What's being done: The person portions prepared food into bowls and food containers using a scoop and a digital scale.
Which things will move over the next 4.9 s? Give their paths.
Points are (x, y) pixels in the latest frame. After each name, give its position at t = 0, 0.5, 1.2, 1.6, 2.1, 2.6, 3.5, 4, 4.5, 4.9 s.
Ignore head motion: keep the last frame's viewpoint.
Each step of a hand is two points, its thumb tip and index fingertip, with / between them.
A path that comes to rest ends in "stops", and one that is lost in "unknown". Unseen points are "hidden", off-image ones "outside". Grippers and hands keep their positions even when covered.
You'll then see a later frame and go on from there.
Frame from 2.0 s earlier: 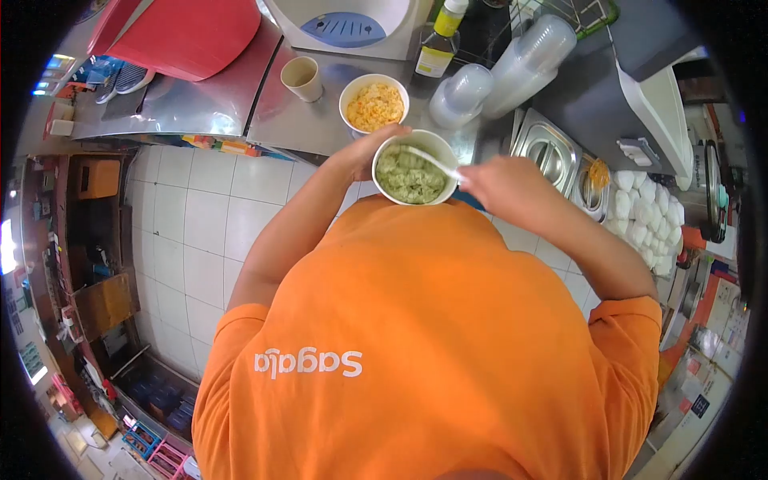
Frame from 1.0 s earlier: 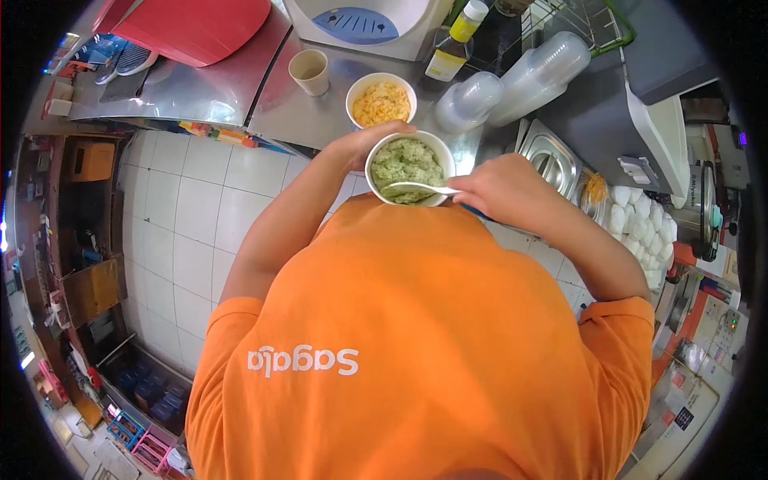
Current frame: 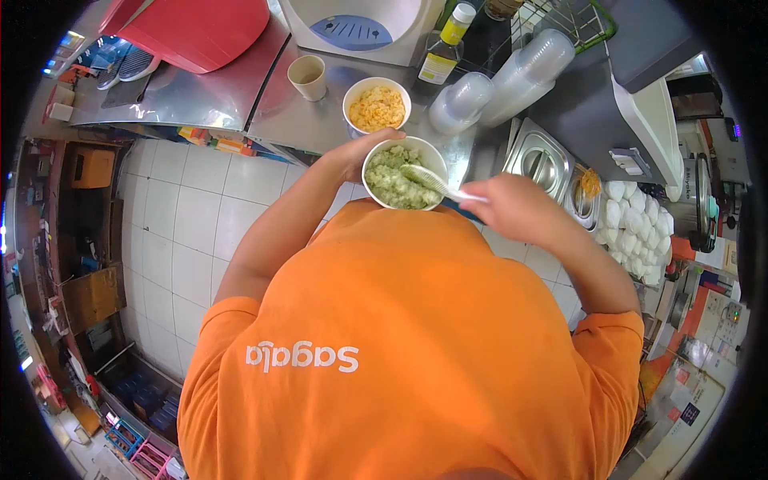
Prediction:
paper bowl of green rice: (404, 174) (410, 193) (458, 240) (469, 253) (471, 245) (476, 251) (319, 270) (215, 374) (162, 367) (139, 365)
paper bowl of orange rice: (377, 107) (377, 107) (377, 107) (377, 107) (377, 107) (377, 107) (377, 107) (392, 120) (193, 244) (106, 258)
white plastic spoon: (439, 185) (446, 211) (488, 248) (486, 269) (514, 269) (500, 261) hidden hidden hidden hidden
left hand: (403, 133)/(413, 151) (416, 152)/(424, 170) (473, 205)/(469, 219) (484, 222)/(481, 232) (482, 211)/(480, 223) (491, 218)/(487, 230) (276, 274)/(304, 243) (204, 388)/(201, 362) (159, 380)/(154, 362) (144, 387)/(136, 371)
right hand: (469, 208)/(465, 198) (488, 222)/(480, 206) (528, 260)/(523, 247) (523, 280)/(521, 268) (545, 279)/(540, 266) (535, 274)/(530, 263) (513, 176)/(523, 146) (382, 123)/(377, 126) (210, 243)/(213, 253) (104, 247)/(109, 247)

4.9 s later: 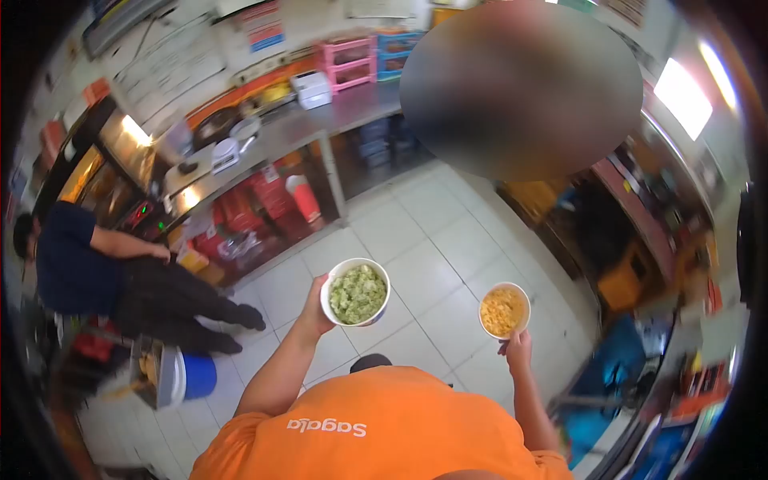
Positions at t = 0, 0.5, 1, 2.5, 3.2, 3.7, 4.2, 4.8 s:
paper bowl of green rice: (358, 293) (305, 207) (296, 149) hidden hidden hidden hidden (291, 144)
paper bowl of orange rice: (505, 311) (375, 173) (322, 129) hidden hidden hidden hidden (307, 124)
stack of white plastic bowl inserts: hidden hidden hidden hidden (34, 199) (33, 216) (34, 238) (152, 230)
left hand: (330, 275)/(359, 273) (288, 208)/(294, 204) (281, 152)/(282, 158) (138, 272)/(140, 279) (119, 308)/(123, 308) unknown
right hand: (515, 328)/(508, 331) (394, 177)/(392, 184) (331, 130)/(331, 138) (108, 181)/(107, 185) (21, 227)/(20, 220) unknown

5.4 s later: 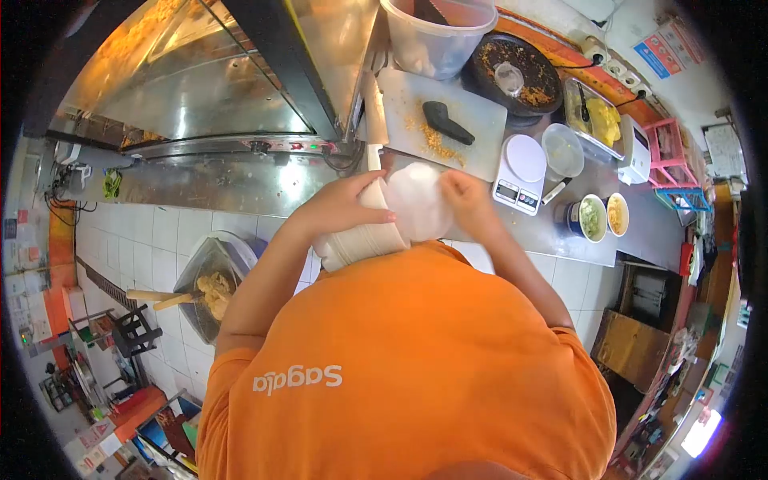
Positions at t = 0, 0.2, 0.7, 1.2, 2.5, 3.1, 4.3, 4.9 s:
paper bowl of orange rice: (616, 215) (616, 215) (616, 215) (616, 215) (616, 215) (616, 215) (616, 215) (646, 202)
white divided bowl insert: (419, 200) (413, 136) (412, 163) (412, 163) (406, 168) (513, 234) (625, 215) (654, 203)
white divided bowl insert: hidden hidden hidden (427, 221) (432, 215) (472, 296) (595, 218) (595, 218)
right hand: (442, 182)/(438, 188) (450, 138)/(450, 138) (392, 223)/(387, 230) (444, 206)/(437, 206) (414, 184)/(419, 181) (510, 259)/(513, 266) (615, 218)/(613, 221) (638, 212)/(639, 211)

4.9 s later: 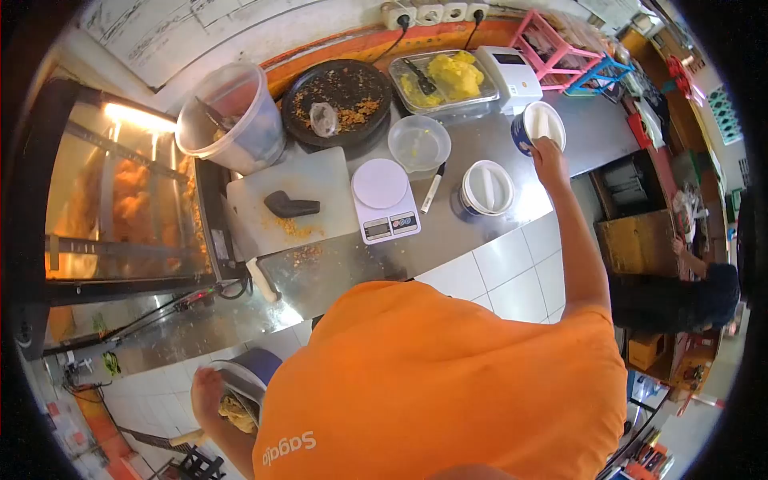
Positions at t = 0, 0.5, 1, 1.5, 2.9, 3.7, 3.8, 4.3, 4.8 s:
paper bowl of orange rice: (535, 131) (383, 176) stops
white divided bowl insert: (544, 126) (381, 170) stops
sliding glass warmer door: hidden hidden (135, 309) (112, 308) (122, 278) (80, 323) stops
steel pan of cooked meat: hidden hidden hidden hidden hidden (90, 317) (92, 316) (92, 328) (97, 338)
steel pan lid: hidden hidden hidden hidden hidden (86, 311) (87, 311) (84, 323) (89, 334)
left hand: (199, 370)/(209, 371) (284, 276)/(294, 274) (138, 327)/(123, 316) (110, 303)/(86, 315) (69, 354)/(59, 345) (95, 329)/(76, 351) (91, 340)/(77, 356) (87, 337)/(91, 331) (95, 352)/(98, 349)
right hand: (530, 151)/(531, 149) (392, 201)/(381, 196) (400, 235)/(398, 227) (365, 277)/(368, 272) (124, 367)/(116, 353) (94, 295)/(98, 298) (86, 289)/(88, 292) (89, 298)/(91, 298) (95, 308)/(102, 311)

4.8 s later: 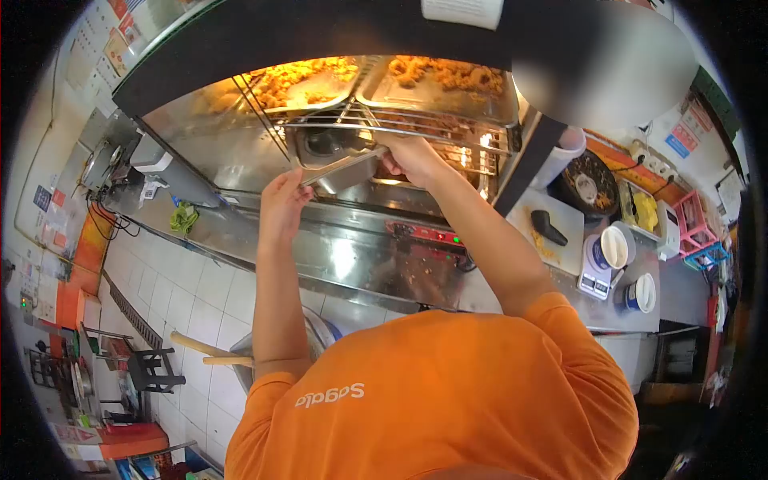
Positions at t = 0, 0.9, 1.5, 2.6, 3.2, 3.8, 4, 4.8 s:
steel pan of cooked meat: (338, 162) (541, 312) (576, 297) (577, 288) stops
steel pan lid: (335, 146) (538, 305) (574, 291) (572, 281) (560, 233) (565, 222) stops
black plastic scoop: (334, 143) (551, 310) (588, 296) (630, 304) (613, 288) (574, 290) (585, 286) (570, 298)
left hand: (296, 171)/(303, 174) (514, 334)/(509, 334) (546, 305)/(532, 293) (582, 286)/(570, 281) (565, 227)/(559, 223) (551, 272)/(542, 272) (549, 286)/(542, 286) (553, 305)/(548, 302)
right hand: (375, 137)/(377, 148) (571, 330)/(569, 340) (596, 318)/(601, 311) (633, 323)/(630, 320) (621, 308)/(619, 303) (588, 309)/(583, 303) (600, 301)/(594, 295) (578, 313)/(572, 311)

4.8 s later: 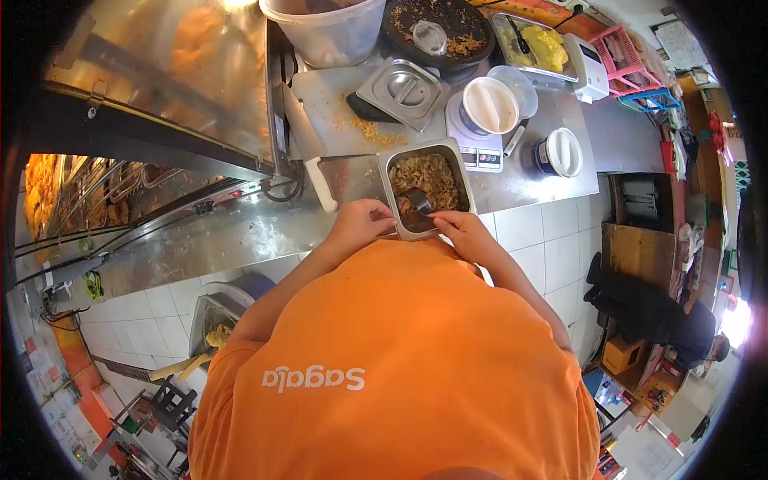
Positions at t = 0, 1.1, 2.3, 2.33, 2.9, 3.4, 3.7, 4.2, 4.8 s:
black plastic scoop: (420, 204) (473, 199) (470, 191) (467, 189) (466, 185) stops
left hand: (393, 223)/(388, 218) (379, 211)/(374, 206) (367, 202)/(362, 198) (365, 202)/(360, 197) (347, 194)/(348, 203) (329, 192)/(333, 205) stops
right hand: (436, 224)/(431, 219) (495, 211)/(486, 212) (497, 205)/(498, 214) (496, 206)/(497, 214) (485, 180)/(492, 205) (479, 180)/(485, 201) (479, 185)/(485, 203) (479, 186)/(482, 198) (481, 187)/(477, 197)

